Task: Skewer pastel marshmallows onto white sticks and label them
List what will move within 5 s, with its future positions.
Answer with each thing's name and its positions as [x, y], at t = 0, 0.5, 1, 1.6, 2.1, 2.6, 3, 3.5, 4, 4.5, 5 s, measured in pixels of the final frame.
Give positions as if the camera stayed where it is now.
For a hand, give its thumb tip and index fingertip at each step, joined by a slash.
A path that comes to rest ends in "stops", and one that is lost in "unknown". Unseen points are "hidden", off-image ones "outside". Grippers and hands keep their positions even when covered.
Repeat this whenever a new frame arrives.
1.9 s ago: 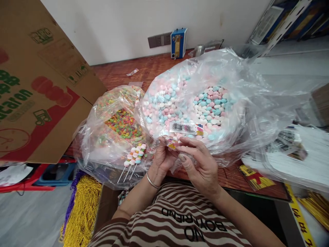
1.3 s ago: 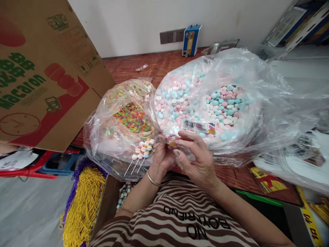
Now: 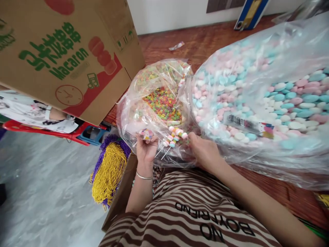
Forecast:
clear printed candy wrapper: [146, 136] [167, 131] [183, 131] [194, 125] [201, 128] [207, 127] [218, 128] [209, 125] [214, 124] [224, 126] [222, 126]
pastel marshmallow skewer: [180, 133] [202, 138] [217, 141] [213, 142] [216, 144] [220, 143] [228, 142] [225, 143] [227, 140] [233, 140] [232, 145]
left hand: [136, 131]/[142, 136] [163, 121]/[166, 133] [186, 124]/[179, 131] [205, 118]/[202, 116] [209, 118]/[209, 124] [213, 117]/[217, 126] [225, 122]/[228, 131] [214, 112]/[216, 115] [218, 113]/[224, 118] [234, 118]/[234, 121] [224, 114]/[236, 122]
right hand: [193, 145]/[191, 144] [229, 158]/[218, 145] [243, 161]/[238, 153] [234, 158]/[222, 163] [234, 163]/[228, 164] unknown

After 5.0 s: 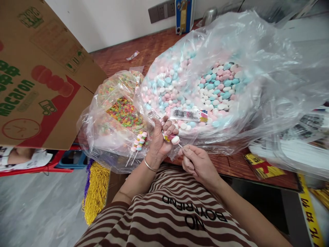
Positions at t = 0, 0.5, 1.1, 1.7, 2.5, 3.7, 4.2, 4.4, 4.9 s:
clear printed candy wrapper: [158, 125] [161, 122] [170, 119] [169, 121] [180, 118] [181, 124] [181, 124] [186, 126] [191, 125]
pastel marshmallow skewer: [171, 137] [171, 133] [177, 130] [172, 125] [183, 123] [182, 127] [182, 128] [188, 129] [191, 130]
left hand: [157, 115]/[166, 119] [161, 114]/[164, 115] [179, 123]/[183, 128] [182, 121]/[181, 127] [190, 133]/[193, 135] [190, 137]/[191, 137] [191, 137]/[190, 136] [197, 142]/[198, 140] [199, 147]/[194, 136]
right hand: [182, 147]/[179, 155] [183, 149]/[180, 143] [184, 140]/[182, 146] [184, 143]/[181, 147] [191, 143]/[187, 130] [190, 149]/[184, 150] [189, 151]/[190, 142] [198, 146]/[198, 137] [199, 144]/[195, 140]

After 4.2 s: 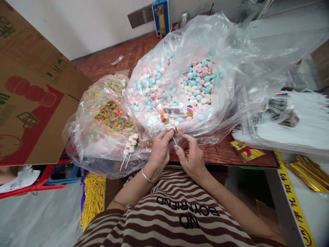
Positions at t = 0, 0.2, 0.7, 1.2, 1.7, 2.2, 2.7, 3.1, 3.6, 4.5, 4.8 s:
clear printed candy wrapper: [167, 120] [172, 121] [176, 120] [177, 118] [177, 118] [179, 117] [174, 114] [170, 119] [170, 122] [168, 116] [189, 127]
pastel marshmallow skewer: [168, 123] [173, 124] [177, 125] [177, 122] [177, 121] [178, 119] [175, 116] [171, 121] [172, 124] [169, 120] [186, 130]
left hand: [177, 131]/[176, 131] [183, 135]/[184, 133] [186, 140]/[181, 130] [181, 134]/[181, 130] [182, 132]/[182, 131] [179, 127]/[183, 131] [174, 126]/[176, 126] [179, 130]/[180, 131] [182, 131]/[181, 130] [177, 133]/[175, 134] [181, 139]/[183, 143]
right hand: [177, 145]/[178, 137] [185, 139]/[183, 130] [186, 137]/[181, 134] [186, 139]/[178, 133] [181, 140]/[178, 141] [189, 133]/[187, 144] [182, 139]/[184, 148] [179, 145]/[184, 156] [183, 139]/[184, 129] [199, 151]/[198, 156] [218, 150]/[219, 154]

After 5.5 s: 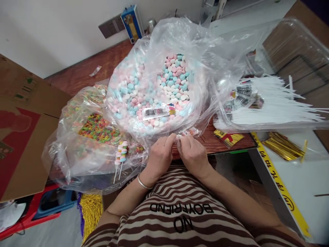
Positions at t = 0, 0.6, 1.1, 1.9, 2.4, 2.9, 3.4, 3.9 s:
clear printed candy wrapper: [189, 133] [185, 129] [174, 121] [170, 120] [168, 155] [162, 172] [143, 189] hidden
pastel marshmallow skewer: [186, 134] [182, 132] [173, 126] [169, 125] [168, 150] [162, 170] [141, 186] hidden
left hand: [172, 143]/[175, 138] [170, 139]/[173, 137] [172, 136]/[173, 136] [168, 135]/[170, 136] [158, 140]/[167, 142] [168, 155]/[161, 117] [146, 167]/[129, 128] [117, 181]/[111, 164]
right hand: [178, 139]/[180, 146] [175, 143]/[174, 148] [176, 137]/[175, 139] [171, 136]/[168, 137] [174, 139]/[176, 143] [165, 154]/[166, 160] [133, 170]/[134, 172] unknown

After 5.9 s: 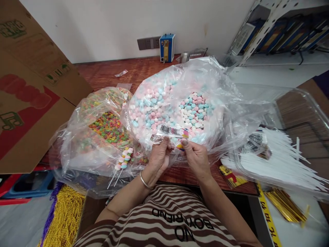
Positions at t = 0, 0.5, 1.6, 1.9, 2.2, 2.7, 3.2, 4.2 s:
pastel marshmallow skewer: [119, 163] [119, 163] [119, 163] [119, 163] [120, 163] [120, 164] [127, 159] [140, 156]
clear printed candy wrapper: [168, 141] [166, 142] [155, 143] [139, 146] [126, 153] [66, 177] [91, 165] [118, 150]
left hand: [168, 136]/[167, 141] [169, 138]/[166, 139] [153, 134]/[152, 139] [136, 136]/[137, 142] [122, 144]/[124, 147] [51, 174]/[58, 179] [78, 161]/[83, 166] [114, 141]/[115, 148]
right hand: [185, 140]/[183, 153] [181, 146]/[175, 145] [156, 150]/[155, 144] [142, 156]/[139, 147] [126, 161]/[120, 156] [115, 182]/[114, 183] [138, 170]/[135, 170] [163, 172]/[153, 166]

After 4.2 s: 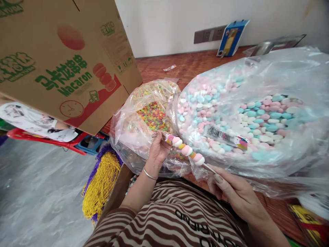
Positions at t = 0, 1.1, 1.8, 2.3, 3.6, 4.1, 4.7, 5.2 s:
pastel marshmallow skewer: [187, 150] [203, 157] [206, 156] [205, 153] [207, 154] [210, 151] [220, 151] [221, 154]
clear printed candy wrapper: [162, 137] [177, 138] [182, 139] [183, 136] [198, 137] [195, 128] [210, 128] [205, 129]
left hand: [161, 128]/[161, 135] [179, 132]/[174, 136] [187, 131]/[180, 135] [187, 126]/[184, 132] [209, 130]/[206, 141] [203, 118]/[202, 118] [220, 130]/[222, 140] [205, 116]/[211, 111]
right hand: [214, 177]/[200, 165] [233, 180]/[223, 182] [232, 182]/[222, 179] [226, 179]/[216, 177] [214, 173]/[208, 170] [223, 177]/[215, 168] [228, 165]/[220, 172] [232, 172]/[222, 179]

